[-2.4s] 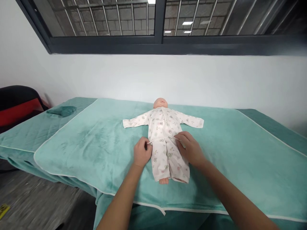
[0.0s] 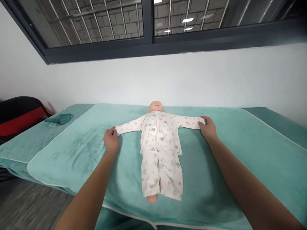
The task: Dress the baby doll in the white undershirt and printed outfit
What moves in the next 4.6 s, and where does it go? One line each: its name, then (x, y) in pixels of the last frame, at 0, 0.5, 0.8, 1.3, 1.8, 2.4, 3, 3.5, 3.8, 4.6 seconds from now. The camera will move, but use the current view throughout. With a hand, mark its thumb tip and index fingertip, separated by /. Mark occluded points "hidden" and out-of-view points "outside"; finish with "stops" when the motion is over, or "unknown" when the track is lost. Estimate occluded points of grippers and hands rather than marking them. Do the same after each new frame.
left hand: (116, 131)/(117, 127) (120, 129)/(116, 126) (119, 130)/(119, 127) (117, 132)/(118, 125) (119, 132)/(120, 128) (142, 158)/(145, 154) (155, 200)/(151, 179) (148, 198)/(148, 180) (142, 202)/(141, 188) (153, 194)/(156, 190)
right hand: (200, 123)/(201, 117) (202, 125)/(202, 120) (202, 124)/(200, 120) (187, 124)/(187, 119) (189, 126)/(192, 121) (182, 154)/(181, 154) (165, 195)/(161, 190) (163, 209)/(158, 211) (181, 205)/(179, 193) (189, 201)/(188, 206)

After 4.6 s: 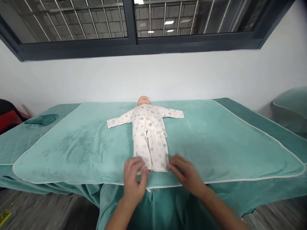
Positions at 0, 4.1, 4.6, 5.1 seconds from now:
white printed baby pants: (151, 150) (151, 139) stops
white garment with teal print: hidden (148, 219) (178, 133) (205, 121)
left hand: (143, 165)/(145, 161) outside/(149, 206) (154, 163)/(151, 147) (145, 155)/(148, 149)
right hand: (170, 164)/(170, 168) (157, 223)/(149, 191) (182, 129)/(183, 115) (205, 115)/(206, 108)

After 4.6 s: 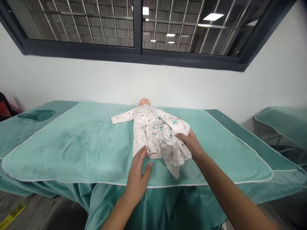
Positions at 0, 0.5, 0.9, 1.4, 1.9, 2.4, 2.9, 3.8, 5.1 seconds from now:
white garment with teal print: (172, 139) (196, 129) (189, 135) (192, 137) stops
left hand: (150, 163)/(148, 148) (141, 156)/(144, 151) (139, 160)/(140, 155) (136, 119)/(138, 118) (140, 108)/(143, 105) (140, 109)/(144, 106) (140, 109)/(144, 106) (145, 109)/(147, 108) (146, 115)/(146, 116)
right hand: (176, 134)/(178, 122) (196, 123)/(197, 118) (186, 145)/(187, 138) (152, 116)/(152, 112) (143, 107)/(146, 107) (146, 107)/(145, 107) (145, 107)/(146, 108) (149, 105)/(149, 106) (148, 115)/(149, 115)

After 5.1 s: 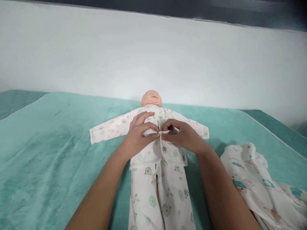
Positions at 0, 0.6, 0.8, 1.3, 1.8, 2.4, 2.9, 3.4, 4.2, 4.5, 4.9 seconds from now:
white printed baby shirt: (158, 139) (157, 139) (157, 139) (157, 139) (157, 138) (157, 138) (154, 139) (175, 129) (174, 133) (182, 140) (194, 134)
left hand: (159, 134)/(158, 135) (157, 132)/(155, 134) (159, 133)/(156, 134) (159, 132)/(156, 135) (158, 132)/(154, 133) (157, 128)/(152, 132) (145, 125)/(144, 125) (113, 118)/(113, 113) (121, 120)/(126, 114) (123, 120)/(125, 113) (128, 124)/(132, 113)
right hand: (163, 136)/(166, 135) (159, 129)/(163, 130) (162, 131)/(163, 132) (165, 125)/(165, 130) (163, 123)/(164, 127) (167, 125)/(168, 130) (164, 117)/(170, 128) (185, 111)/(185, 115) (180, 120)/(172, 113) (186, 125)/(179, 121) (173, 120)/(168, 115)

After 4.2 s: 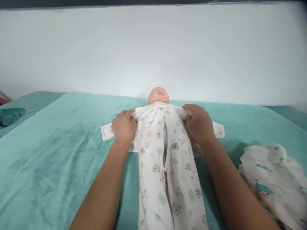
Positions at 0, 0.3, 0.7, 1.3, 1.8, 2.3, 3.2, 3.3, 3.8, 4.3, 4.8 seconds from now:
white printed baby shirt: (184, 131) (192, 138) (206, 132) (138, 140) (142, 139) (143, 138) (138, 137) (137, 136) (209, 134) (199, 141) (192, 134)
baby doll: (162, 132) (162, 132) (162, 132) (162, 132) (167, 132) (169, 133) (164, 132) (164, 131) (169, 128) (162, 128) (154, 123)
left hand: (130, 118)/(134, 111) (132, 117)/(133, 111) (136, 121)/(141, 110) (132, 118)/(136, 111) (127, 117)/(131, 111) (125, 118)/(131, 114) (125, 120)/(126, 114) (124, 120)/(125, 114) (151, 114)/(155, 105) (186, 122)/(185, 118) (172, 102)/(171, 99)
right hand: (190, 117)/(182, 109) (198, 123)/(189, 118) (183, 117)/(177, 111) (141, 114)/(140, 111) (143, 120)/(143, 115) (138, 120)/(139, 116) (149, 109)/(145, 109) (165, 105)/(160, 103) (184, 113)/(177, 109) (191, 119)/(186, 115) (200, 112)/(193, 104)

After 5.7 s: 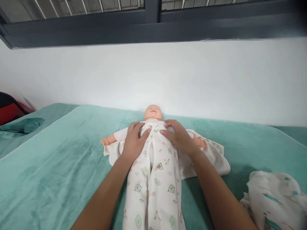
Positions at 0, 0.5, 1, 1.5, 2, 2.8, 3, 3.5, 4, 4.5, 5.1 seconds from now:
white printed baby pants: (153, 181) (152, 187) (154, 215) (155, 219) outside outside outside hidden hidden hidden hidden
left hand: (147, 130)/(146, 126) (149, 131)/(143, 141) (143, 152)/(137, 153) (133, 171)/(134, 168) (130, 195)/(131, 189) outside outside unknown
right hand: (161, 132)/(165, 129) (156, 136)/(167, 138) (167, 151)/(177, 156) (171, 173)/(178, 179) (170, 198)/(179, 205) outside outside unknown

